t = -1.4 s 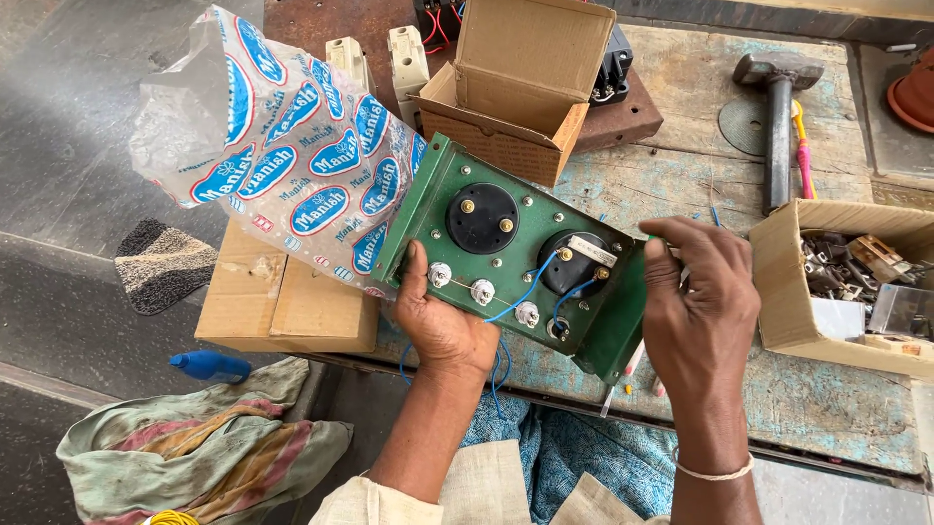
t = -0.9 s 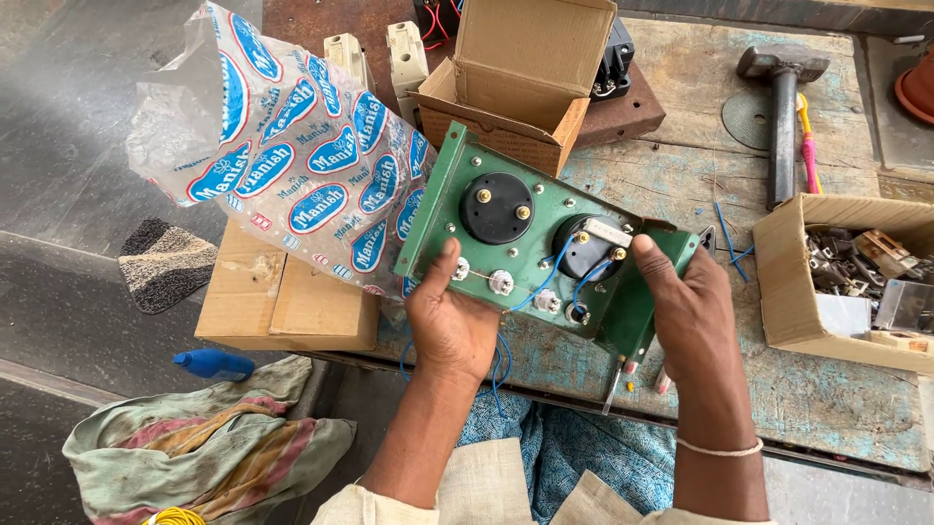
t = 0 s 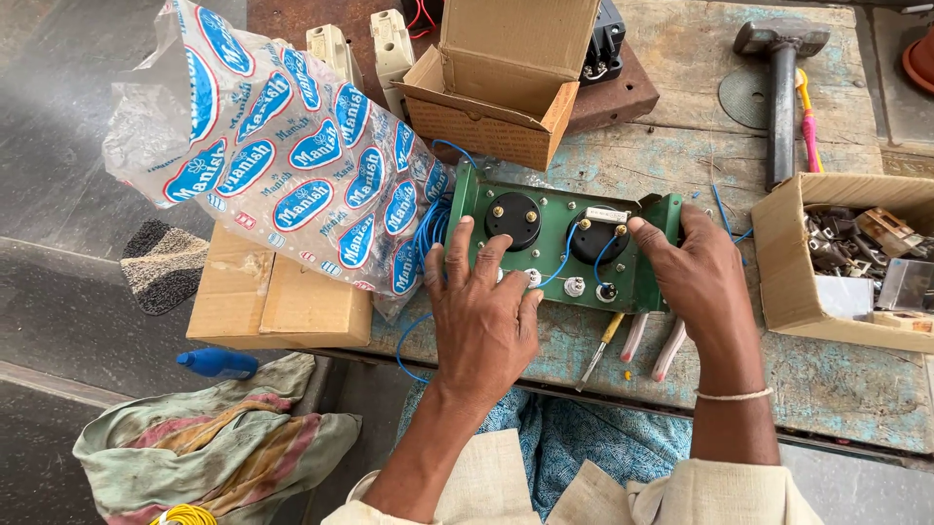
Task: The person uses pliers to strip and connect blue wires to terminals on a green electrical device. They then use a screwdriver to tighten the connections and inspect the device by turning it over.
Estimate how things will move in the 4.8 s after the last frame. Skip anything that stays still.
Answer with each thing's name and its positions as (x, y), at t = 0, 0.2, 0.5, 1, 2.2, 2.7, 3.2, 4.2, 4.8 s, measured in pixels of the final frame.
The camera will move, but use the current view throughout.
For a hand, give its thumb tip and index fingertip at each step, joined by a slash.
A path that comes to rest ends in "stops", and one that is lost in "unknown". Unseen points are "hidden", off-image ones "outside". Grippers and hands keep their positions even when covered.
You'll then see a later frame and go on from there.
green electrical meter box: (562, 248) (563, 245) (557, 240) (554, 243) (551, 244) (561, 245) (569, 217) (557, 253) (542, 229)
left hand: (538, 297)/(524, 284) (537, 287)/(531, 281) (543, 284)/(539, 276) (514, 277)/(513, 257) (485, 235)/(466, 184) (464, 233)/(451, 191) (471, 235)/(457, 226) (547, 344)/(517, 327) (521, 308)/(460, 210)
right hand: (635, 221)/(652, 229) (646, 230)/(690, 194) (560, 289)/(556, 255) (611, 231)/(620, 226) (645, 219)/(653, 209) (660, 253)/(678, 242) (668, 231)/(687, 230) (662, 208)/(682, 183) (513, 272)/(555, 207)

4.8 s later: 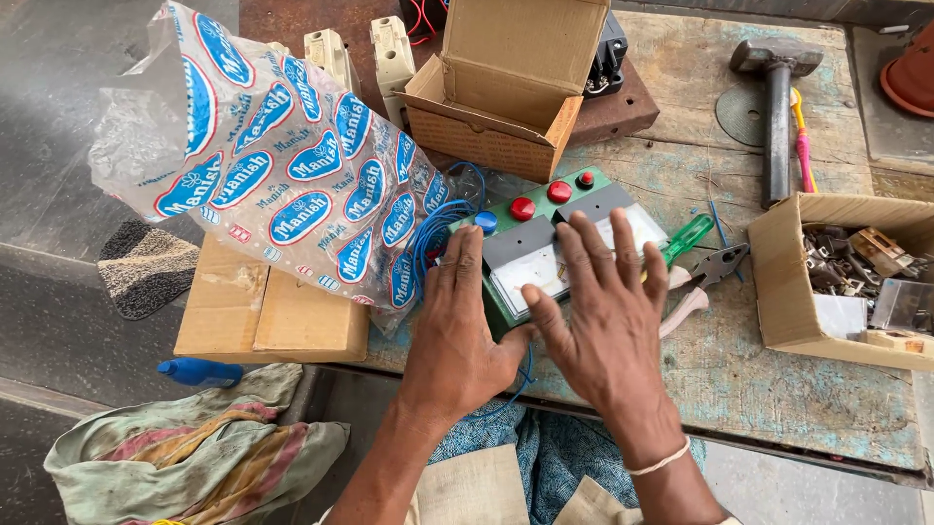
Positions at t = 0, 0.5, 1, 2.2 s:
left hand: (529, 328)/(470, 226) (519, 335)/(458, 223) (520, 334)/(453, 221) (534, 336)/(492, 251)
right hand: (525, 292)/(567, 225) (481, 320)/(522, 234) (473, 369)/(514, 260) (526, 329)/(551, 258)

